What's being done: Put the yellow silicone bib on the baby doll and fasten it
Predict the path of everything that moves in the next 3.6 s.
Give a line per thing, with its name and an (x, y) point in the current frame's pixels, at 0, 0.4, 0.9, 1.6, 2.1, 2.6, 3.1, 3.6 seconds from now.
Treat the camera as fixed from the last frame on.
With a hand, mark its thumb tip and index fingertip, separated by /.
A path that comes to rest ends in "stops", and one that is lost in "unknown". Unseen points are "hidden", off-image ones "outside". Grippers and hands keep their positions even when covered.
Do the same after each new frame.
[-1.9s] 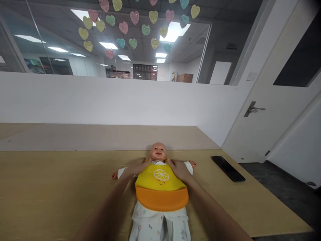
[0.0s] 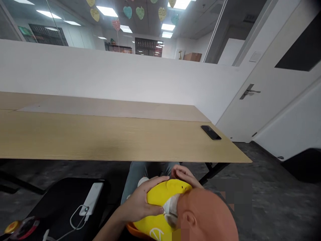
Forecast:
baby doll in white pajamas: (172, 210) (166, 201) (164, 205) (162, 203) (161, 203) (161, 200) stops
yellow silicone bib with orange pocket: (156, 216) (150, 215) (148, 215) (145, 212) (145, 212) (145, 212) (143, 219) (146, 219)
left hand: (165, 214)/(167, 181) (161, 191)/(162, 186) (158, 194)/(159, 189) (152, 196)/(161, 183) (153, 196)/(163, 186) (152, 192)/(159, 180) (144, 238)/(160, 191) (151, 207)/(156, 210)

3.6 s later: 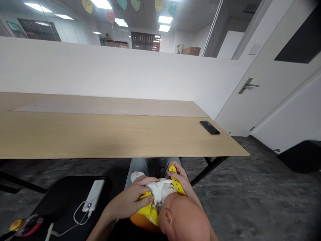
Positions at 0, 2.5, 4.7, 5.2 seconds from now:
baby doll in white pajamas: (161, 194) (147, 177) (158, 115) (159, 109)
yellow silicone bib with orange pocket: (147, 212) (150, 207) (159, 137) (159, 133)
left hand: (152, 200)/(157, 203) (146, 180)/(148, 169) unknown
right hand: (168, 173)/(170, 169) (171, 180)/(168, 173) (164, 124)/(164, 126) (165, 120)/(164, 121)

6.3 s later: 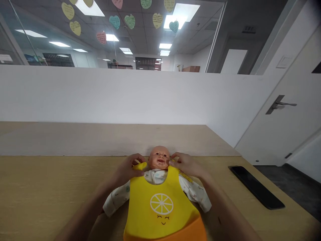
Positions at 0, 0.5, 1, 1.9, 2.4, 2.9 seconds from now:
yellow silicone bib with orange pocket: (162, 210) (162, 199) (162, 198) (162, 199) (162, 198) (164, 199)
left hand: (142, 173)/(143, 164) (145, 162)/(142, 156) (144, 167)/(143, 159) (145, 170)/(147, 173) (148, 164)/(148, 163) (158, 151)/(156, 152)
right hand: (170, 162)/(172, 162) (177, 157)/(173, 153) (181, 160)/(175, 146) (176, 167)/(178, 172) (176, 168)/(177, 161) (174, 158)/(173, 158)

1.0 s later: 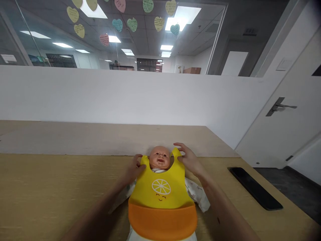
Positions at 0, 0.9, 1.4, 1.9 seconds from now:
left hand: (144, 167)/(143, 158) (145, 169)/(147, 172) (148, 164)/(148, 163) (158, 151)/(156, 152)
right hand: (181, 160)/(174, 147) (175, 167)/(177, 173) (176, 168)/(176, 162) (174, 158)/(173, 158)

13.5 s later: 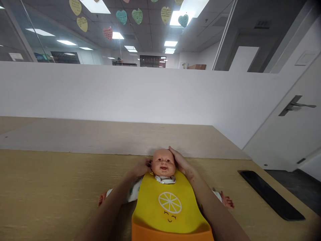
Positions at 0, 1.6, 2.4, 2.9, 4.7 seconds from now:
left hand: (155, 173)/(160, 166) (144, 188)/(142, 186) (134, 214)/(136, 203) unknown
right hand: (168, 147)/(163, 152) (199, 189)/(196, 189) (208, 225)/(205, 220) (191, 201)/(185, 197) unknown

